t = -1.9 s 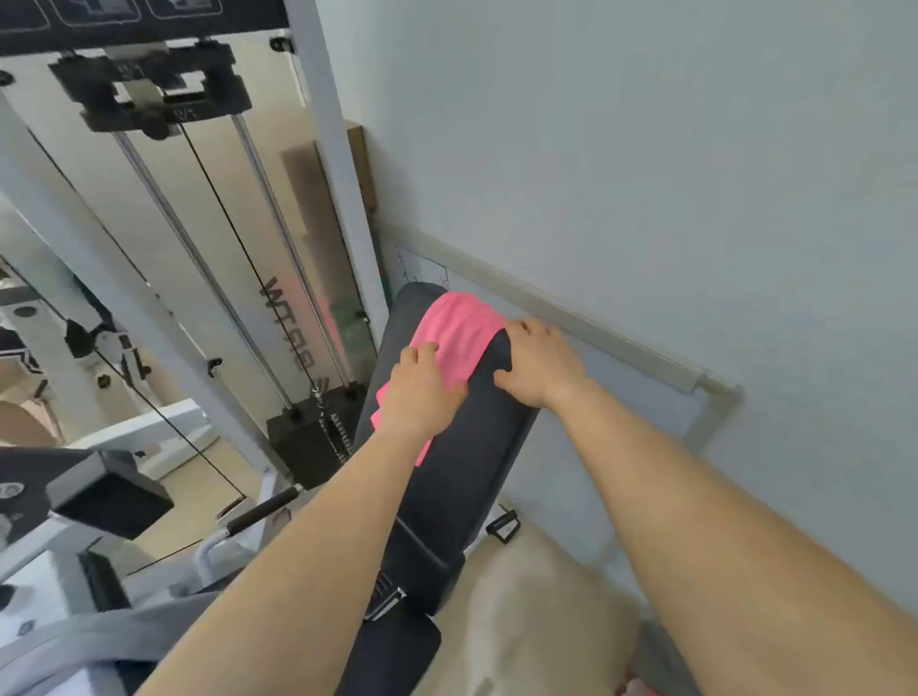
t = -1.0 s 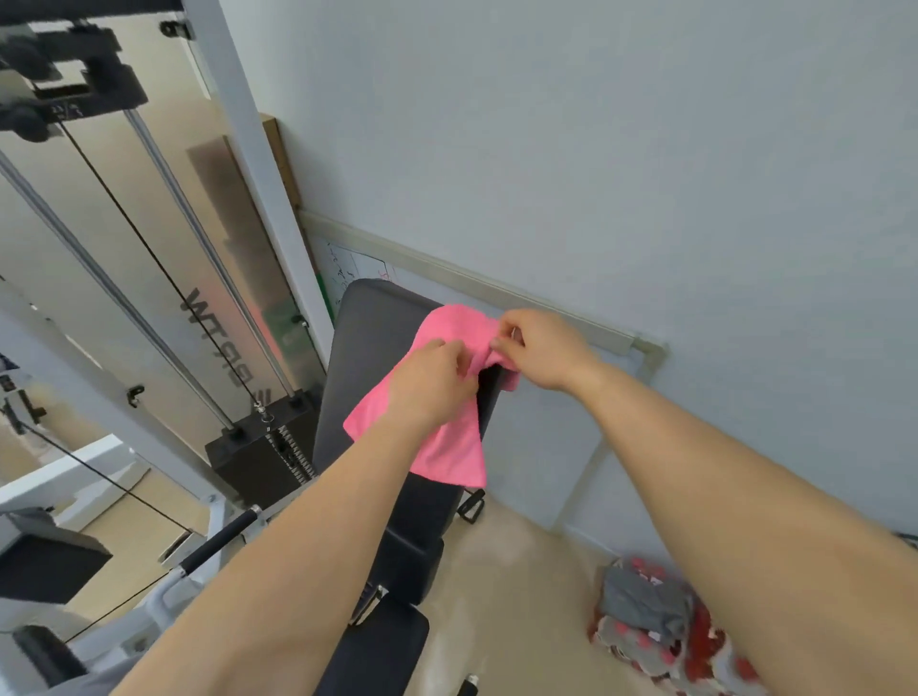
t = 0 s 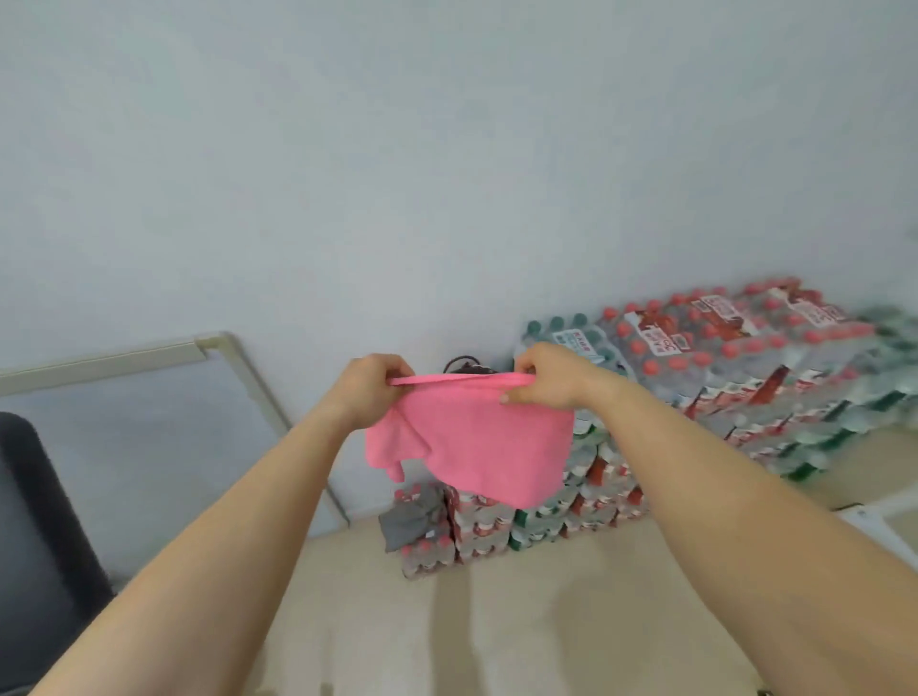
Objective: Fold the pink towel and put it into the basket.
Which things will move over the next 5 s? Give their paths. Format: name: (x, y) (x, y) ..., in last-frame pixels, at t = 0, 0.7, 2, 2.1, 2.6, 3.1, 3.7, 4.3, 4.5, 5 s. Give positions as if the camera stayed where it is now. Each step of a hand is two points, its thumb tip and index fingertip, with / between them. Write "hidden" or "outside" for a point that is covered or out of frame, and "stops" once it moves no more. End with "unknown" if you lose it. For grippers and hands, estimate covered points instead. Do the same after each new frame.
pink towel: (476, 433) (664, 397) (639, 342) (639, 343) (650, 344) (666, 326) (697, 327) (710, 319) (716, 325) (713, 316)
left hand: (401, 387)/(413, 388) (556, 324)/(562, 326) (557, 298)/(556, 302) (553, 303)/(549, 302) (661, 308)/(656, 301) (714, 298)/(720, 292) (732, 273)/(731, 276) (735, 257)/(738, 261) (739, 257)/(738, 264) (739, 261)/(749, 263)
right hand: (500, 399)/(533, 390) (715, 363)/(741, 373) (678, 286)/(683, 291) (676, 288)/(681, 291) (731, 304)/(729, 303) (736, 307)/(739, 311) (751, 313)/(748, 308) (773, 282)/(773, 304) (792, 295)/(784, 298) (763, 284)/(759, 283)

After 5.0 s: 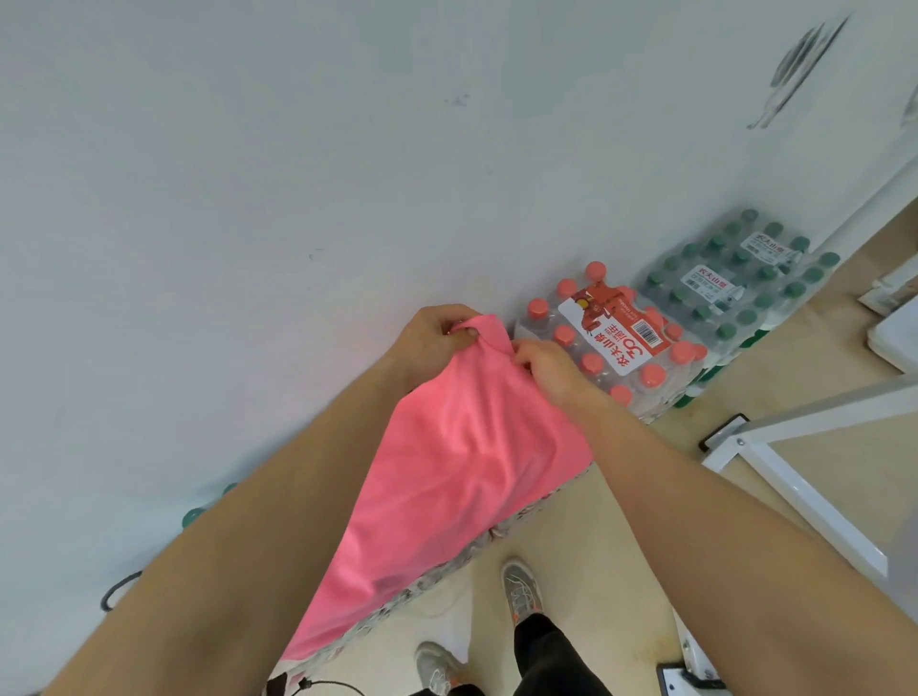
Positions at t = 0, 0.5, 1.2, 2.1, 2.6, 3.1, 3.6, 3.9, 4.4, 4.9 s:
pink towel: (433, 471) (439, 459) (416, 470) (351, 478) (365, 485) (345, 496) (330, 523) (329, 528) (313, 549) (375, 505)
left hand: (468, 334)/(484, 332) (443, 345)/(443, 324) (214, 524)/(223, 503) (152, 522)/(159, 519) (217, 571)/(202, 590) (179, 602)/(175, 622) (173, 542)/(165, 539) (163, 527)/(175, 511) (135, 528)/(153, 514) (297, 412)/(309, 410)
right hand: (513, 365)/(505, 368) (535, 304)/(532, 291) (296, 489)/(287, 472) (209, 495)/(206, 497) (229, 540)/(205, 510) (211, 562)/(200, 521) outside/(213, 666) outside/(209, 674) outside (430, 535)/(421, 539)

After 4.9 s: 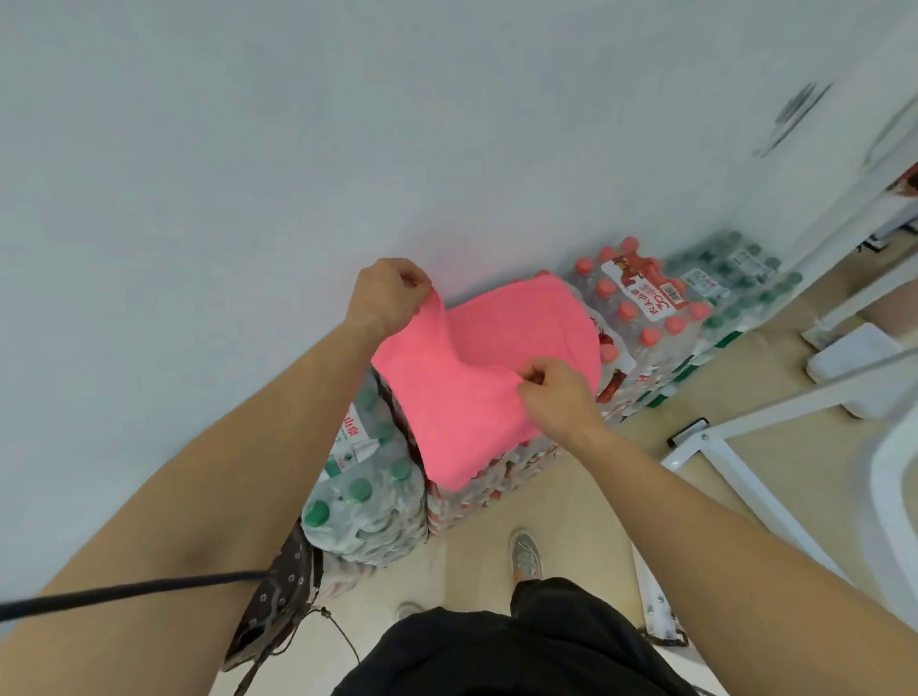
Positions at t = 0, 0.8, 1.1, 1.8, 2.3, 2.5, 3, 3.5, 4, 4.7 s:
pink towel: (480, 370) (557, 364) (538, 355) (529, 360) (528, 361) (528, 360) (528, 359) (541, 321) (518, 331) (515, 333)
left hand: (419, 291)/(428, 290) (570, 259)/(576, 257) (535, 284)/(536, 274) (436, 315)/(435, 316) (427, 323)/(425, 323) (430, 323)/(428, 321) (427, 315)/(427, 313) (462, 252)/(472, 242) (476, 254)/(477, 260) (476, 254)/(477, 258)
right hand: (529, 393)/(521, 396) (648, 379)/(640, 379) (600, 308)/(597, 300) (544, 267)/(538, 265) (545, 275)/(543, 272) (545, 276)/(539, 269) (547, 271)/(537, 270) (514, 235)/(523, 220) (492, 250)/(489, 240) (488, 254)/(483, 239)

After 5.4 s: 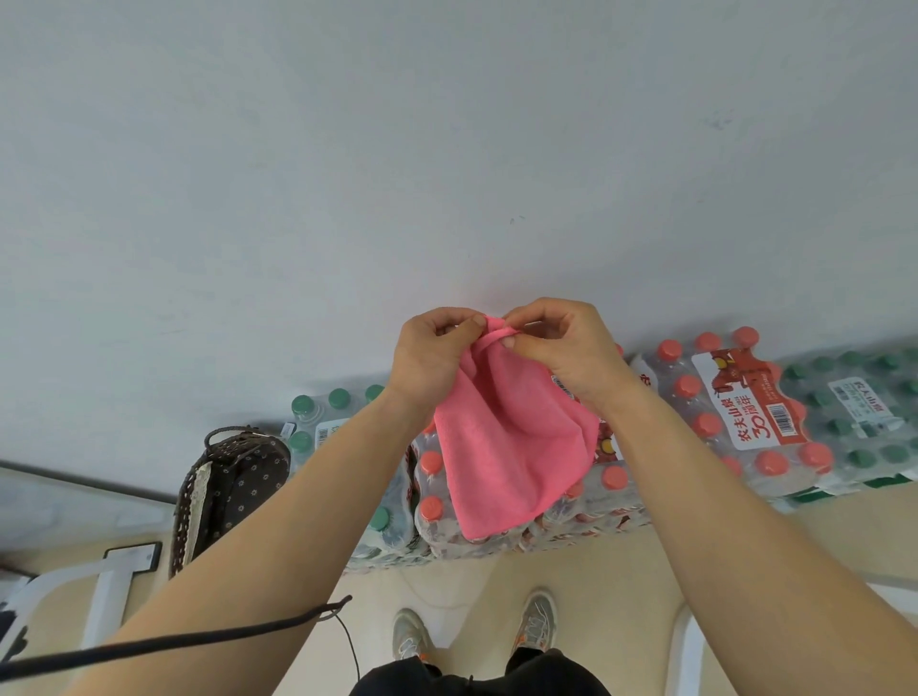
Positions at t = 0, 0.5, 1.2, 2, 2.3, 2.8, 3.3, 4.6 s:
pink towel: (512, 435) (510, 429) (512, 425) (505, 397) (466, 400) (458, 331) (539, 431) (521, 399)
left hand: (480, 320)/(495, 323) (481, 317)/(487, 318) (485, 312)/(489, 312) (409, 348)/(396, 350) (344, 345)/(357, 341) (281, 270)/(287, 274) (403, 316)/(411, 320) (433, 451)/(439, 437)
right hand: (506, 343)/(504, 329) (501, 327)/(496, 313) (507, 320)/(502, 305) (571, 260)/(554, 251) (578, 276)/(554, 275) (634, 225)/(596, 220) (663, 272)/(638, 275) (628, 424)/(608, 407)

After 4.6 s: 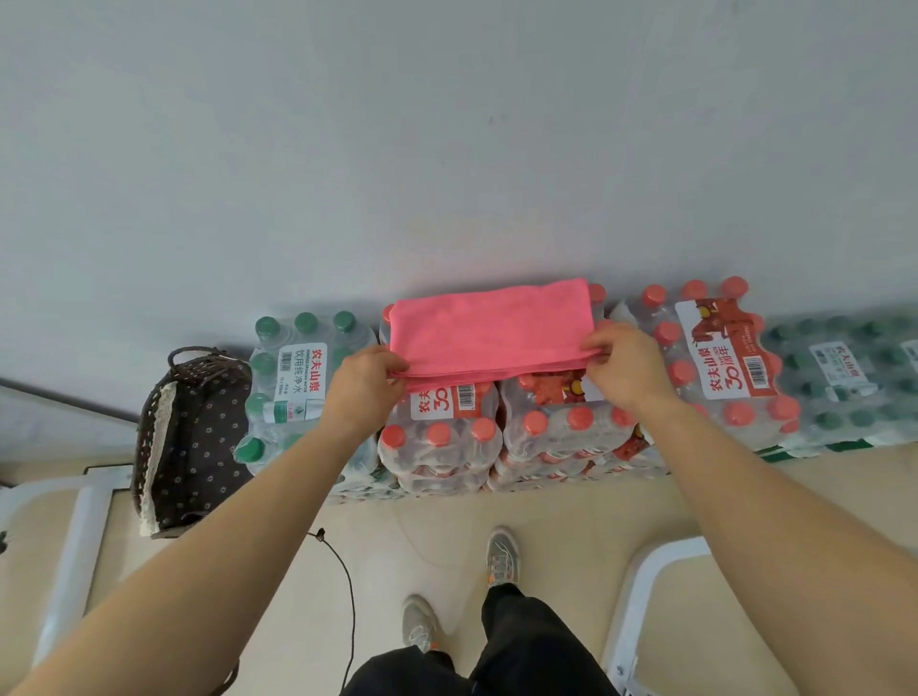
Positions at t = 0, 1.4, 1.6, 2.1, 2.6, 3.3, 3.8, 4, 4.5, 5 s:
pink towel: (493, 333) (497, 337) (496, 338) (496, 339) (493, 368) (495, 377) (496, 377) (500, 377) (481, 372) (427, 373)
left hand: (398, 380)/(405, 366) (418, 392)/(408, 391) (415, 377)/(407, 389) (415, 387)/(405, 358) (405, 410)/(388, 379) (470, 380)/(461, 336) (433, 360)/(411, 324) (432, 361)/(408, 331) (408, 347)/(399, 355) (345, 347)/(341, 361)
right hand: (600, 366)/(582, 348) (593, 370)/(588, 367) (585, 360)/(586, 369) (569, 367)/(589, 349) (593, 394)/(620, 365) (509, 367)/(518, 321) (508, 363)/(530, 312) (451, 396)/(459, 346) (405, 408)/(417, 346) (439, 414)/(427, 386)

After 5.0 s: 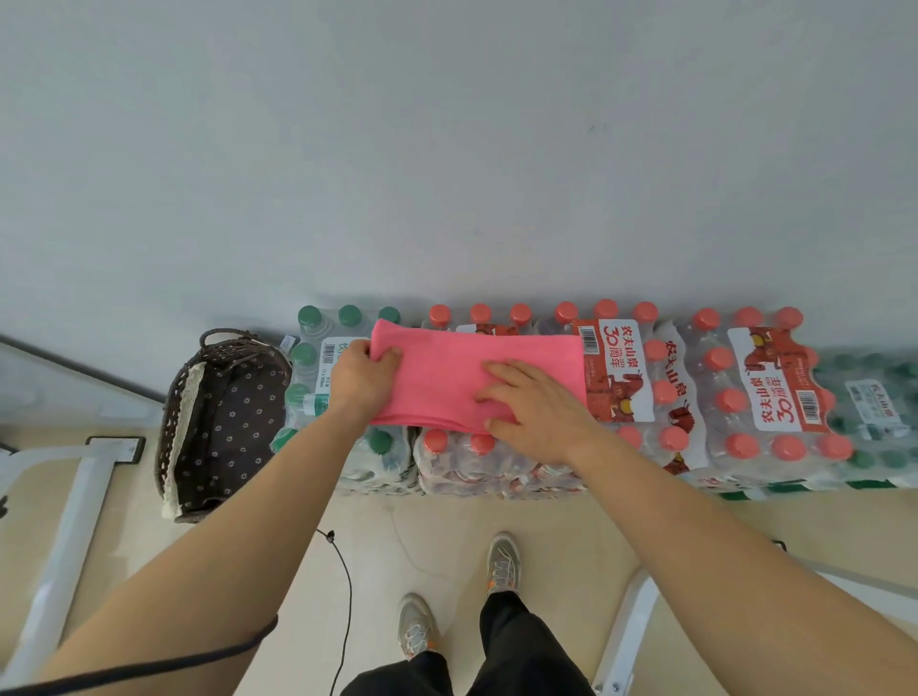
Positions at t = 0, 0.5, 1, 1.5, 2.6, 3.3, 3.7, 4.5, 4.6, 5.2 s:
pink towel: (476, 379) (450, 373) (513, 377) (513, 382) (485, 382) (459, 380) (455, 375) (471, 375) (476, 378) (489, 397)
left hand: (395, 345)/(387, 359) (389, 331)/(383, 348) (516, 339)/(514, 342) (553, 385)/(551, 362) (466, 365)/(454, 362) (442, 372)/(422, 370) (440, 367)/(418, 358) (459, 362)/(448, 345) (470, 347)/(468, 351) (492, 390)/(481, 370)
right hand: (488, 422)/(474, 392) (471, 415)/(455, 382) (542, 411)/(538, 377) (577, 394)/(558, 371) (510, 413)/(486, 399) (472, 442)/(450, 411) (469, 422)/(451, 398) (493, 407)/(487, 385) (493, 420)/(481, 387) (493, 357)/(483, 330)

